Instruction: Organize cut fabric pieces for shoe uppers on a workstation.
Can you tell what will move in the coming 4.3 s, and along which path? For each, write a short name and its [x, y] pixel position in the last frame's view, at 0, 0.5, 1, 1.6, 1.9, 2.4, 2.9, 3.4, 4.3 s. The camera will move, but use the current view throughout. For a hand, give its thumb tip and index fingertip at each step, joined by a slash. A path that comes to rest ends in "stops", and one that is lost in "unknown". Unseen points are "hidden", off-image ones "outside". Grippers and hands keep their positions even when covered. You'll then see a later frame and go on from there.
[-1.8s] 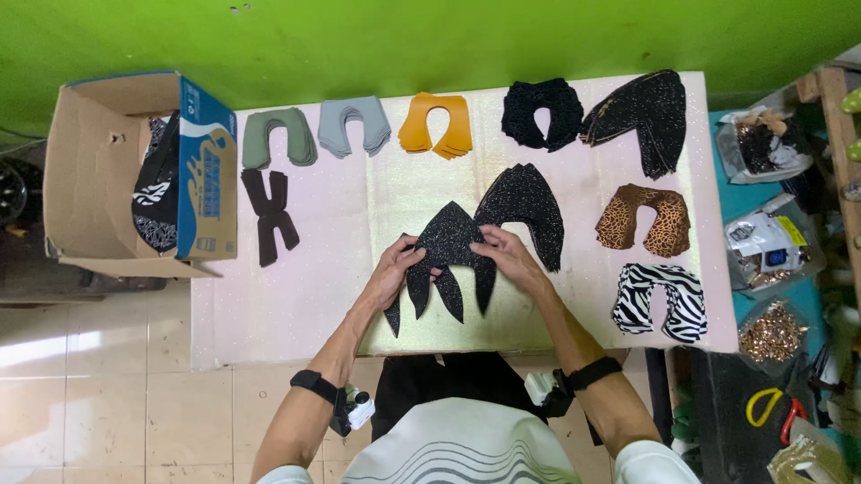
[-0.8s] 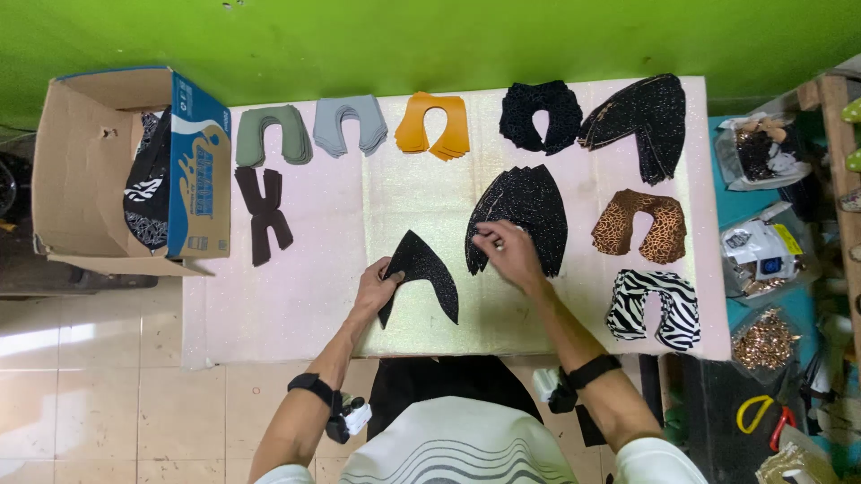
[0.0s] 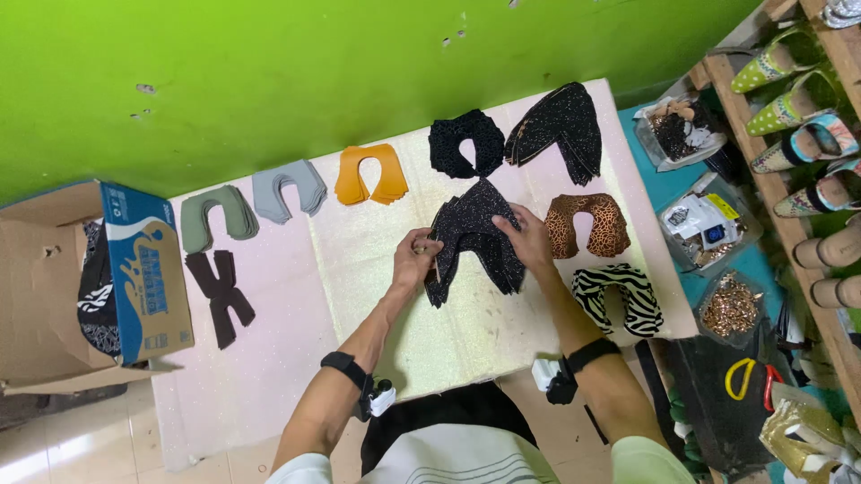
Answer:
stack of black glitter U-notched uppers: [478, 239] [472, 222] [462, 227] [462, 235] [454, 243] [353, 300] [248, 398] [220, 411] [183, 404]
left hand: [441, 245]/[433, 230] [462, 262]/[431, 218] [470, 266]/[422, 227] [465, 262]/[427, 240] [452, 270]/[441, 251] [345, 323]/[352, 310] [230, 438]/[227, 413] [185, 456]/[169, 444] [357, 303]/[348, 279]
right hand: [493, 220]/[513, 205] [494, 219]/[498, 205] [468, 256]/[495, 204] [466, 262]/[496, 229] [459, 275]/[467, 238] [357, 322]/[356, 269] [237, 411]/[261, 379] [216, 429]/[224, 400] [444, 230]/[460, 221]

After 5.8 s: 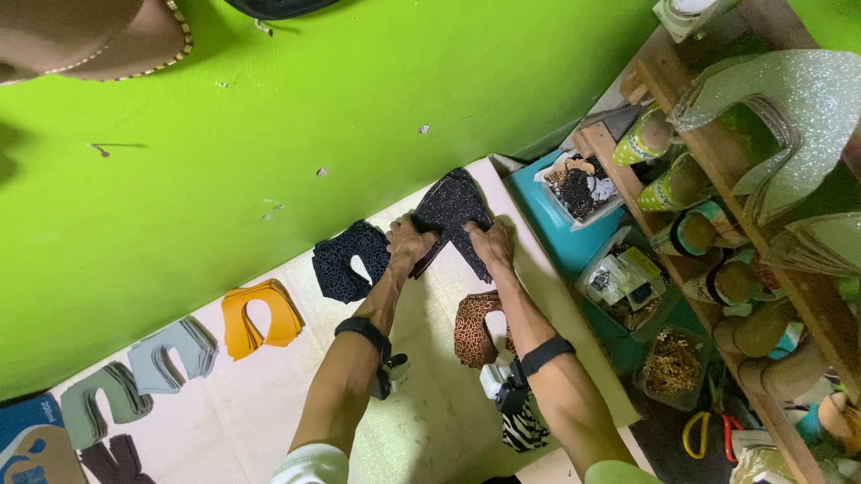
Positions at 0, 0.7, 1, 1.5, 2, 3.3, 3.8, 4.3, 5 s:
stack of black glitter V-notched uppers: [451, 208] [415, 252] [346, 352] [287, 474] [284, 474] [294, 479] stops
black glitter V-notched upper: hidden hidden hidden hidden hidden outside [250, 482] [303, 412] [307, 414]
left hand: [438, 237]/[411, 213] [397, 284]/[380, 266] [320, 410]/[312, 383] outside outside outside outside outside outside
right hand: [468, 226]/[496, 224] [418, 267]/[429, 262] [337, 389]/[346, 363] outside outside outside [296, 482]/[288, 464] [330, 431]/[346, 402] outside

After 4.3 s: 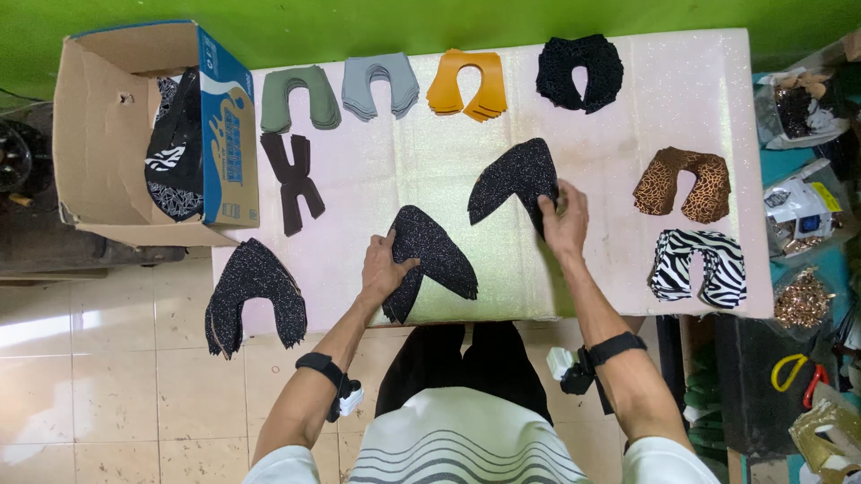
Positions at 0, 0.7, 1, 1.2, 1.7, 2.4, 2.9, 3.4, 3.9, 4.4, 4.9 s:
black glitter V-notched upper: hidden [420, 245] [455, 199] [513, 163] [541, 172] [546, 168] [537, 173] [541, 166] [520, 167] stops
black glitter V-notched upper: hidden hidden hidden hidden hidden hidden hidden hidden hidden [409, 235] [478, 193]
left hand: [419, 265]/[391, 232] [419, 263]/[387, 224] [420, 242]/[406, 221] [421, 244]/[411, 225] [480, 202]/[471, 189] [507, 178]/[499, 179] [499, 187]/[489, 184] [508, 178]/[503, 177] [442, 204]/[435, 196] [404, 257]/[389, 230] [458, 215]/[457, 203]
right hand: [545, 197]/[569, 179] [452, 263]/[454, 258] [488, 231]/[489, 211] [528, 208]/[534, 188] [571, 208]/[581, 196] [571, 200]/[574, 191] [568, 202]/[575, 192] [564, 193]/[574, 185] [513, 208]/[514, 200] [425, 253]/[428, 227] [509, 199]/[511, 195]

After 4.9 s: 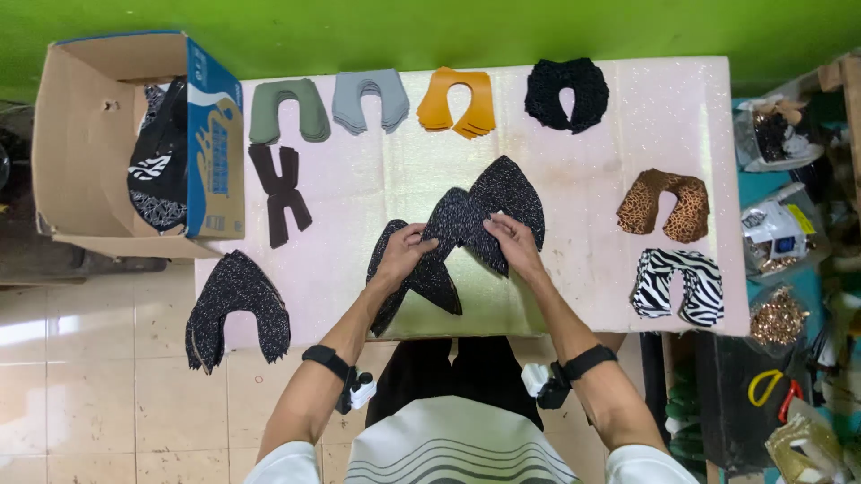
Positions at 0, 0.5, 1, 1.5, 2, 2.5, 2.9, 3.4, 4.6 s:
black glitter V-notched upper: [456, 219] [497, 189] [497, 189] [497, 189] hidden hidden hidden hidden hidden
black glitter V-notched upper: hidden hidden [397, 255] [415, 239] [505, 182] [515, 188] [510, 190] [508, 186] [493, 190]
left hand: [435, 243]/[434, 231] [437, 224]/[427, 209] [393, 271]/[371, 247] [400, 264]/[394, 247] [468, 224]/[462, 207] [484, 216]/[473, 205] [485, 223]/[467, 205] [468, 215]/[461, 221] [400, 258]/[396, 233]
right hand: [487, 226]/[490, 221] [532, 216]/[549, 194] [420, 278]/[424, 251] [442, 245]/[439, 235] [533, 205]/[535, 183] [541, 204]/[547, 185] [535, 199]/[539, 193] [532, 197]/[535, 183] [465, 233]/[466, 222]

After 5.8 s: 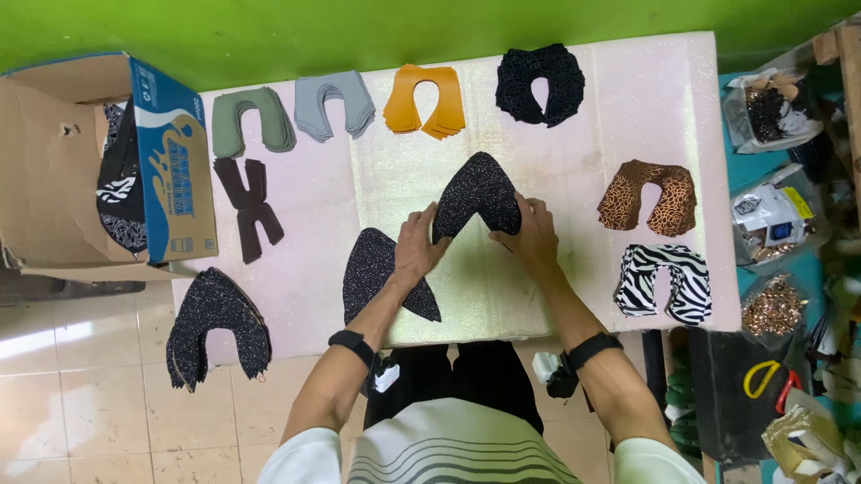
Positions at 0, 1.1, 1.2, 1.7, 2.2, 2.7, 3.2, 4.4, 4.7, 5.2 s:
black glitter V-notched upper: hidden [374, 272] [374, 265] [393, 240] [390, 245] [462, 186] [469, 184] [484, 177] hidden hidden
black glitter V-notched upper: hidden hidden hidden hidden hidden hidden hidden [435, 212] [474, 167] [474, 184]
left hand: [449, 243]/[431, 203] [368, 281]/[366, 273] [363, 272]/[364, 265] [360, 267]/[369, 235] [365, 250]/[369, 244] [426, 222]/[428, 209] [403, 225]/[396, 212] [403, 257]/[402, 234] [389, 256]/[384, 239] [370, 286]/[343, 262]
right hand: [491, 238]/[516, 194] [386, 290]/[394, 243] [388, 287]/[394, 245] [415, 252]/[419, 226] [413, 244]/[417, 234] [494, 207]/[498, 193] [497, 207]/[504, 194] [465, 218]/[466, 205] [503, 174]/[499, 166] [504, 185]/[506, 177]

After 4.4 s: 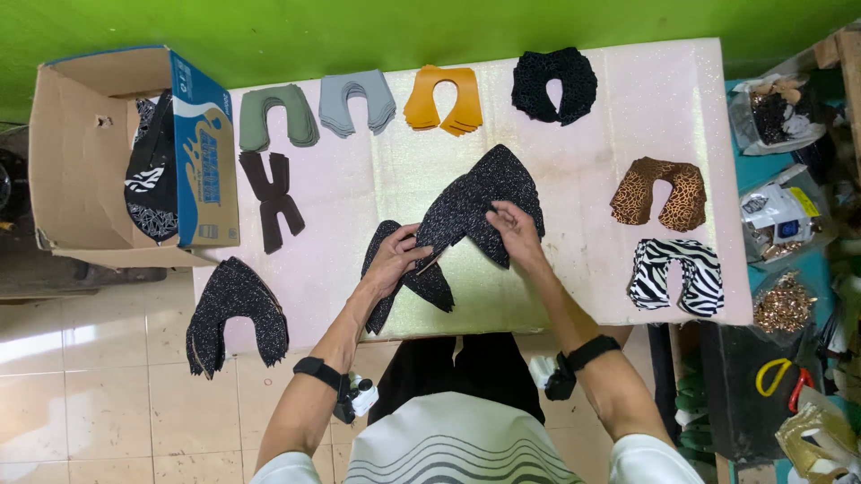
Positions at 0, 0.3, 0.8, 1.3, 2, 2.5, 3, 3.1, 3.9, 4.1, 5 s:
black glitter V-notched upper: [460, 210] [497, 168] [494, 186] [494, 181] [501, 179] hidden hidden hidden hidden hidden hidden
black glitter V-notched upper: hidden hidden hidden [401, 259] [443, 229] [545, 152] [579, 152] [570, 146] [484, 176] stops
black glitter upper with tan backing: hidden hidden hidden hidden hidden hidden hidden hidden [400, 246] [391, 248] [447, 233]
left hand: [430, 250]/[428, 229] [413, 251]/[407, 236] [394, 281]/[367, 257] [389, 265]/[385, 244] [425, 245]/[428, 226] [465, 218]/[452, 207] [488, 206]/[483, 204] [477, 199]/[471, 196] [366, 274]/[362, 252] [363, 274]/[355, 255] [432, 243]/[404, 198]
right hand: [488, 216]/[489, 205] [526, 174]/[522, 167] [524, 187]/[526, 180] [502, 201]/[508, 191] [476, 237]/[475, 229] [571, 182]/[570, 174] [604, 178]/[602, 172] [596, 173]/[593, 166] [400, 246]/[388, 233] [388, 247]/[371, 222] [469, 239]/[466, 237]

